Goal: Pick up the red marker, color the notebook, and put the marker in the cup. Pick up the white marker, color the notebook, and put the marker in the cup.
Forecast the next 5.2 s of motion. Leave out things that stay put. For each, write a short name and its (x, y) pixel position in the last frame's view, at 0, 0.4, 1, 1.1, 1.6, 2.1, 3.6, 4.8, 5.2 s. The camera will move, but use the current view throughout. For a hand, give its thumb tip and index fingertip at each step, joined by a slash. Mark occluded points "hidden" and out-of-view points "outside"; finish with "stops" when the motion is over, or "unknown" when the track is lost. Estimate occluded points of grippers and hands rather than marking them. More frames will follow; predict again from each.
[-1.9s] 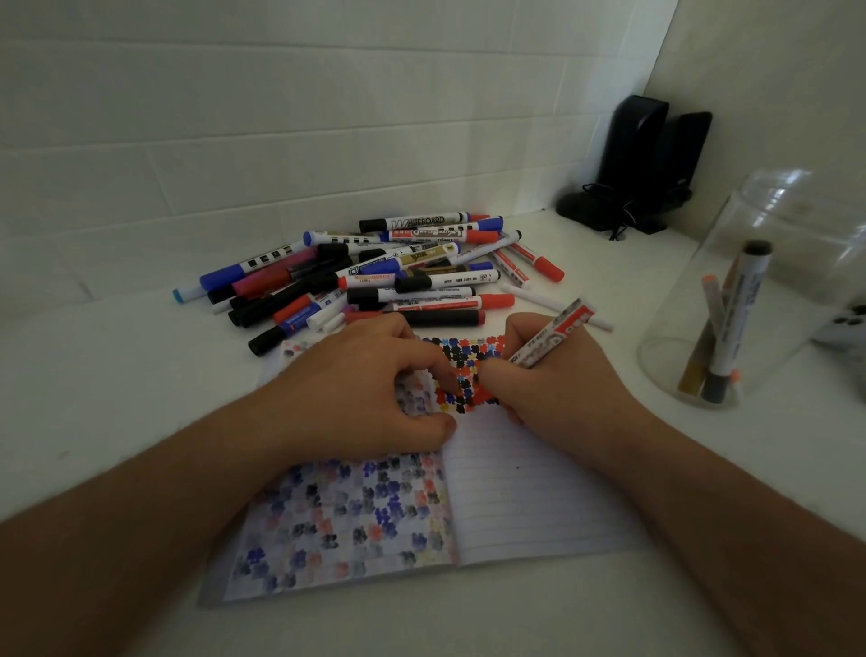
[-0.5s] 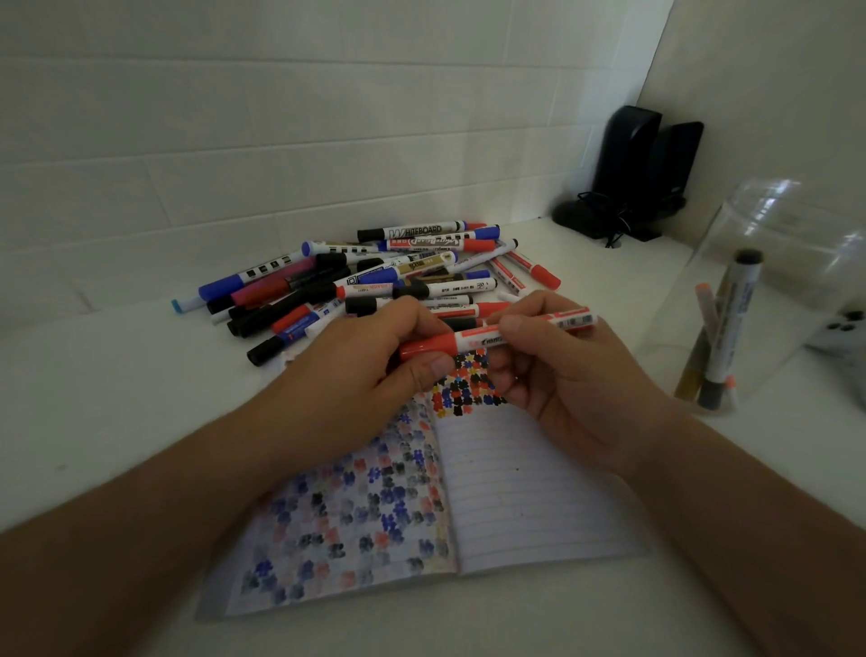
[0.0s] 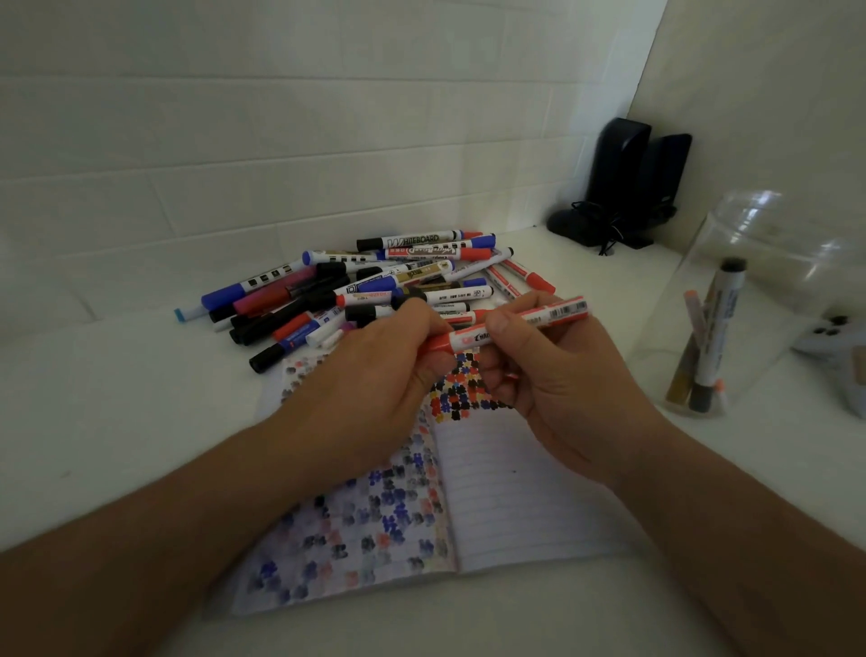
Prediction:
red-capped white marker: (503, 326) (605, 280) (721, 322) (695, 329) stops
thin white marker with blue band: (550, 323) (550, 323) (550, 323) (550, 323) (550, 323) (543, 325) (558, 344) (538, 361) (531, 362)
left hand: (454, 353)/(444, 352) (484, 417)/(516, 346) (476, 414)/(499, 360) (476, 415)/(498, 365) (474, 408)/(501, 370) (472, 397)/(489, 377) (461, 431)/(468, 388) (460, 440)/(462, 394) (460, 440)/(464, 395)
right hand: (493, 314)/(487, 329) (590, 277)/(661, 165) (760, 190)/(765, 220) (748, 196)/(763, 241) (713, 207)/(717, 205) (559, 351)/(555, 295) (501, 347)/(514, 359) (483, 383)/(512, 387) (477, 386)/(508, 390)

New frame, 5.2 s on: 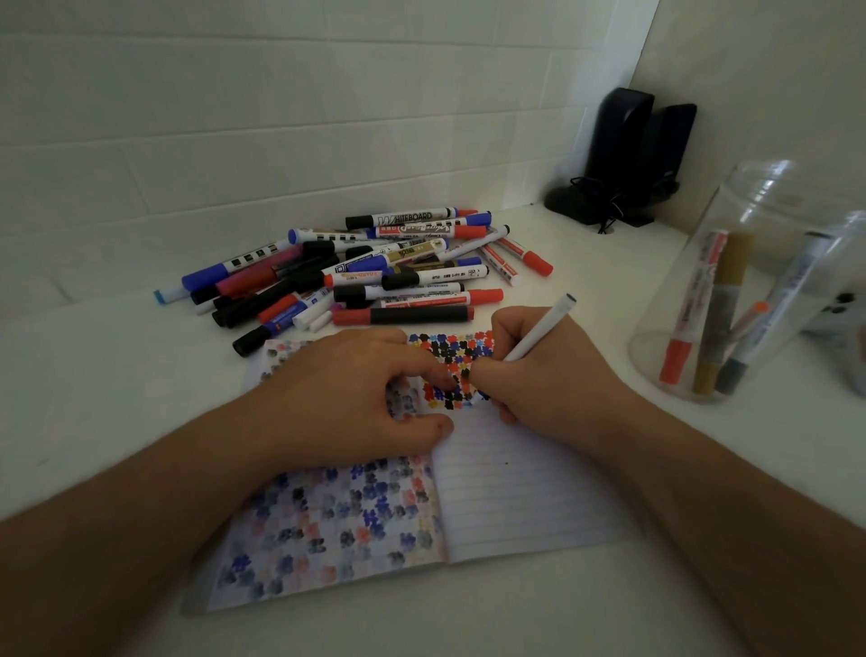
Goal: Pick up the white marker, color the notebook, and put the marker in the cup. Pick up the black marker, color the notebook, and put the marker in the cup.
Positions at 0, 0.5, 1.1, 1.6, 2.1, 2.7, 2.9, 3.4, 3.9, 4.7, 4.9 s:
thin white marker with blue band: (528, 343) (530, 345) (535, 334) (518, 319) (498, 324) (540, 265) (791, 86) (695, 322) stops
black marker with red cap: (405, 314) (405, 314) (405, 314) (405, 314) (405, 314) (405, 314) (405, 314) (405, 314) (405, 314) (423, 283) (421, 288)
left hand: (453, 424)/(457, 378) (455, 424)/(457, 380) (450, 404)/(457, 371) (423, 337)/(425, 324) (429, 344)/(431, 330) (484, 404)/(506, 348) (476, 404)/(506, 359) (461, 389)/(481, 354) (370, 313)/(380, 294) (373, 282)/(376, 280) (433, 302)/(415, 301)
right hand: (471, 368)/(503, 372) (471, 368)/(502, 375) (468, 345)/(502, 358) (532, 315)/(495, 312) (489, 312)/(484, 326) (538, 240)/(520, 269) (845, 27)/outside (808, 164)/(824, 208) (661, 203)/(649, 200) (470, 290)/(476, 281) (422, 325)/(423, 293)

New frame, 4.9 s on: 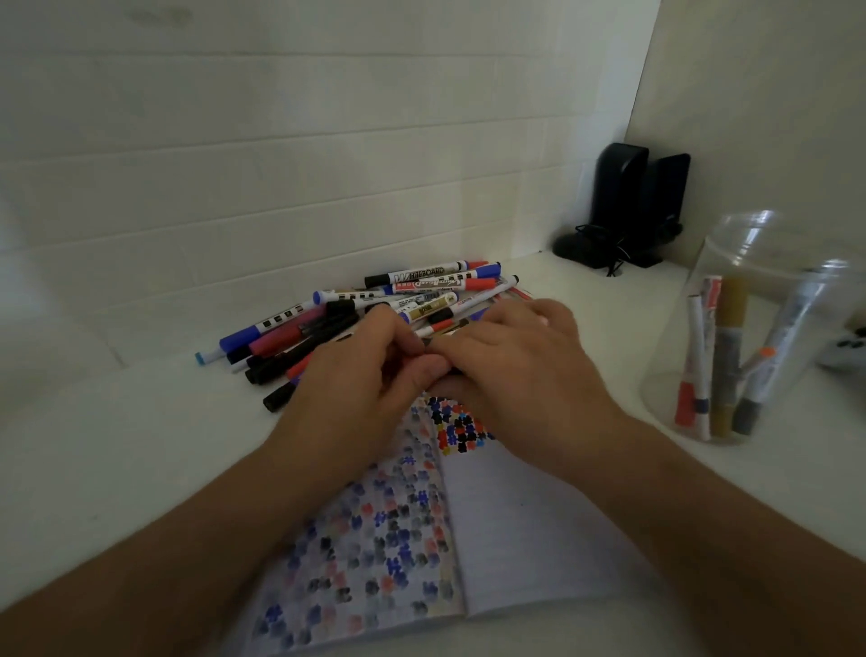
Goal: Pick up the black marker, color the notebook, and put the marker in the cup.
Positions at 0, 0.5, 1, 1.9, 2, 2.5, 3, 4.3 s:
black marker with red cap: (428, 351) (418, 369) (572, 329) (560, 368) (563, 377) (559, 389) (552, 391) (558, 386)
left hand: (441, 359)/(426, 357) (432, 372)/(419, 384) (442, 406)/(456, 370) (437, 417)/(453, 423) (438, 414)/(453, 422) (446, 418)/(455, 417) stops
right hand: (434, 379)/(434, 347) (416, 387)/(419, 374) (587, 331)/(554, 298) (485, 382)/(520, 397) (488, 379)/(518, 398) (487, 407)/(520, 414) (490, 411)/(520, 418) (494, 408)/(523, 413)

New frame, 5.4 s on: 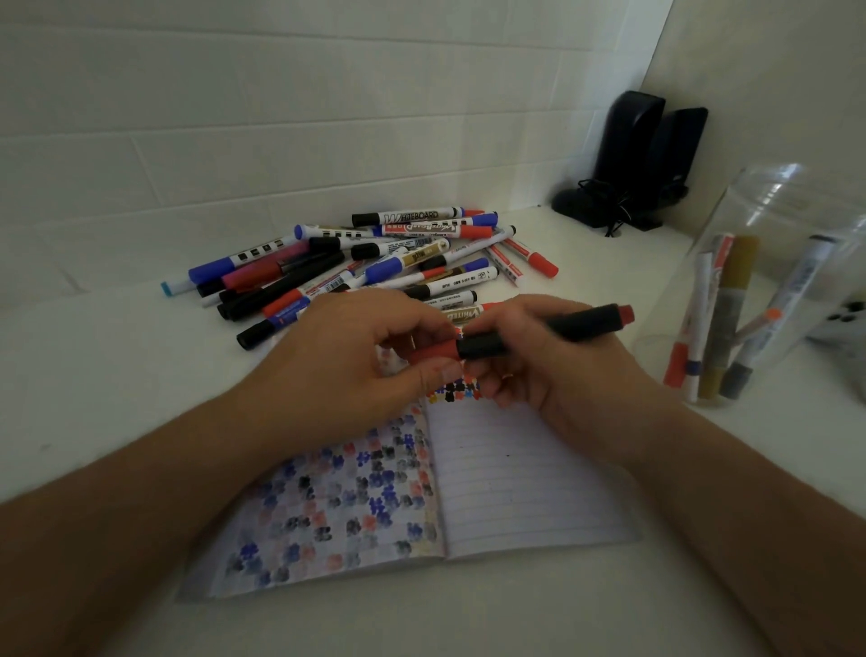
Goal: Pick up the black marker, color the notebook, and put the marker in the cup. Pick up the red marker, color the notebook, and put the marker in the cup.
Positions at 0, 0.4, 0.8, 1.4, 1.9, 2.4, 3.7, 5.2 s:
black marker with red cap: (525, 336) (488, 318) (469, 330) (546, 322) (798, 226) (717, 316) stops
red whiteboard marker with gold label: (460, 313) (460, 313) (460, 313) (460, 313) (460, 313) (460, 313) (477, 323) (492, 330)
left hand: (461, 364)/(465, 331) (425, 319)/(432, 322) (415, 326)/(425, 325) (476, 399)/(516, 343) (446, 377)/(477, 338) (442, 371)/(462, 359) (453, 346)/(449, 339) (473, 353)/(461, 355)
right hand: (496, 306)/(467, 327) (508, 325)/(520, 302) (496, 327)/(499, 325) (560, 276)/(596, 210) (853, 137)/outside (799, 172)/(791, 209) (440, 313)/(460, 327) (452, 323)/(472, 337)

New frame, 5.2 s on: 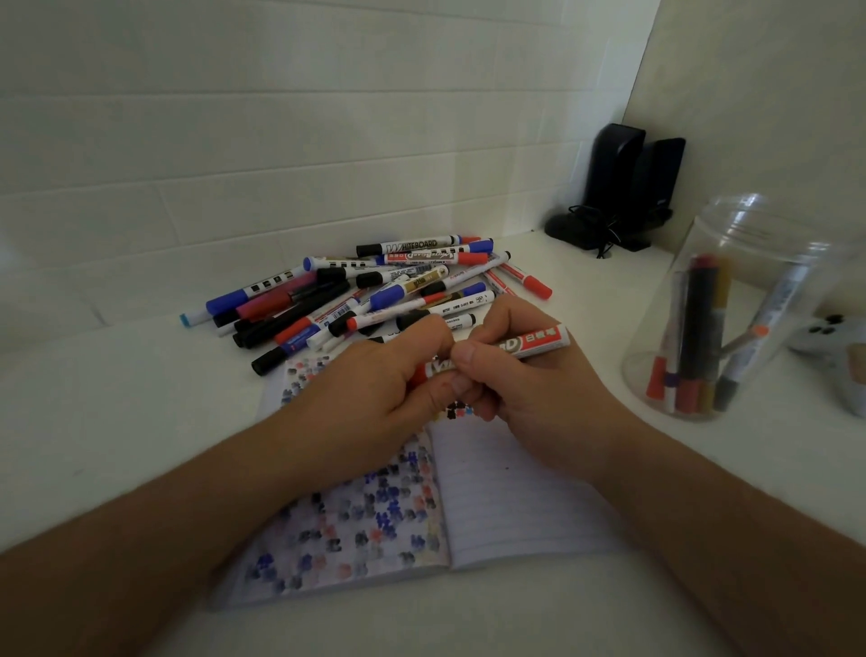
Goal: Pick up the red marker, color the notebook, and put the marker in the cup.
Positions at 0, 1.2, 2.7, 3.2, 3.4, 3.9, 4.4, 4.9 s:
red whiteboard marker with gold label: (487, 352) (448, 373) (556, 359) (547, 359) (543, 364) (542, 363) (544, 361) (547, 359)
left hand: (470, 373)/(460, 375) (431, 372)/(433, 376) (451, 415)/(459, 401) (455, 413)/(458, 401) (457, 414)/(459, 404) (454, 414)/(458, 403) (455, 415)/(458, 403) (449, 407)/(460, 393)
right hand: (452, 346)/(469, 359) (429, 378)/(435, 375) (491, 371)/(519, 381) (499, 375)/(529, 384) stops

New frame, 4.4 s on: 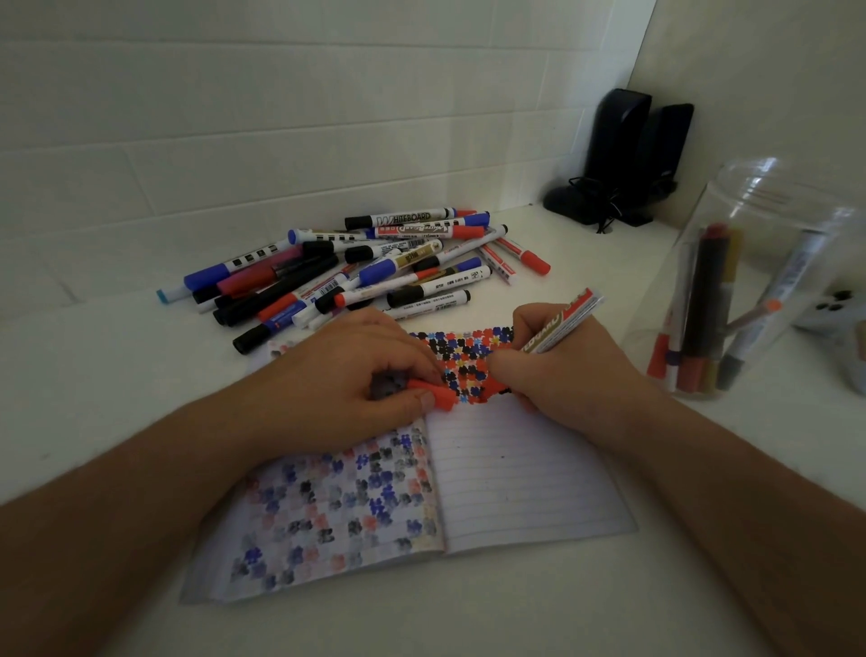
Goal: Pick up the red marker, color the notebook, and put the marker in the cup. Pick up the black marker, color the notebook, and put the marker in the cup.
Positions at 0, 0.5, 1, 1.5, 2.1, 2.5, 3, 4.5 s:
red whiteboard marker with gold label: (543, 339) (546, 336) (548, 313) (495, 316) (530, 246) outside (798, 212) (747, 327)
left hand: (448, 395)/(451, 383) (442, 387)/(453, 372) (425, 334)/(453, 317) (432, 335)/(434, 300) (467, 388)/(473, 337) (462, 382)/(466, 347) (456, 383)/(467, 346) (352, 301)/(366, 274)
right hand: (490, 357)/(524, 364) (493, 353)/(526, 359) (497, 318)/(514, 323) (502, 293)/(457, 310) (492, 280)/(473, 285) outside (823, 145)/(858, 74) (395, 319)/(408, 304)

